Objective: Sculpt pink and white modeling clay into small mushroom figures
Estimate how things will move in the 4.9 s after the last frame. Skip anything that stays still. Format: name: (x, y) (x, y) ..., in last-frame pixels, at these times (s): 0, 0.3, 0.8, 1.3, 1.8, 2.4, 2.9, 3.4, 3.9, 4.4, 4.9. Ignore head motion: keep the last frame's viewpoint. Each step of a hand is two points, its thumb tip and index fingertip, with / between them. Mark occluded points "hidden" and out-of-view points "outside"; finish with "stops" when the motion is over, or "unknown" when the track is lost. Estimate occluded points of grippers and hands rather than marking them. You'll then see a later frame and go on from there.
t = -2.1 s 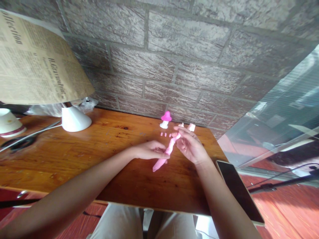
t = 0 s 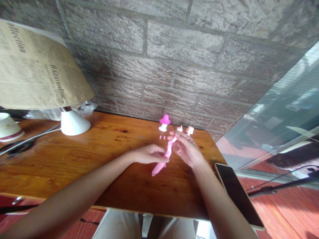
right hand: (176, 134)/(170, 133) (175, 134)/(170, 133) (175, 134)/(171, 130) (173, 134)/(174, 131) (171, 135)/(172, 132) (169, 137)/(169, 130) (168, 137)/(167, 131) (169, 137)/(167, 130) (168, 137)/(167, 129) stops

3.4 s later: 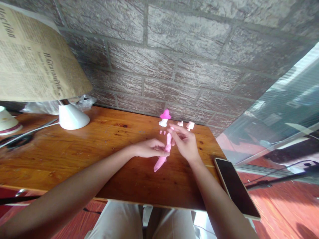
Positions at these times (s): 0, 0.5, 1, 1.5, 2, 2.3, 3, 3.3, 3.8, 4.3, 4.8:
right hand: (169, 132)/(168, 125) (169, 132)/(168, 124) (168, 133)/(166, 128) (167, 133)/(165, 127) (168, 133)/(166, 127) (168, 133)/(166, 127) (167, 133)/(165, 128) (166, 133)/(165, 128) (164, 135)/(162, 130) (165, 135)/(162, 131) (168, 132)/(167, 127)

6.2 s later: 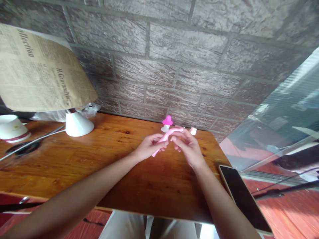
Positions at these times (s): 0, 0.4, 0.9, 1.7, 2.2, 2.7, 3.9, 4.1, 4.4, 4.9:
long pink clay strip: (167, 135) (168, 133) (168, 133) (164, 135) (163, 136) (162, 139) (162, 140) (163, 138) (165, 137) (165, 137)
left hand: (171, 144)/(169, 140) (168, 140)/(165, 139) (167, 140)/(167, 137) (165, 139)/(167, 137) (166, 139)/(168, 139) (165, 136)/(165, 145) (162, 132)/(158, 148) (161, 132)/(163, 148) (164, 135)/(163, 151) (165, 135)/(165, 148)
right hand: (172, 138)/(172, 131) (173, 136)/(173, 131) (172, 137)/(170, 132) (168, 141)/(164, 137) (168, 141)/(164, 135) (168, 140)/(164, 136) (166, 142)/(164, 136) (168, 141)/(166, 135) (171, 138)/(169, 132) (171, 138)/(168, 133)

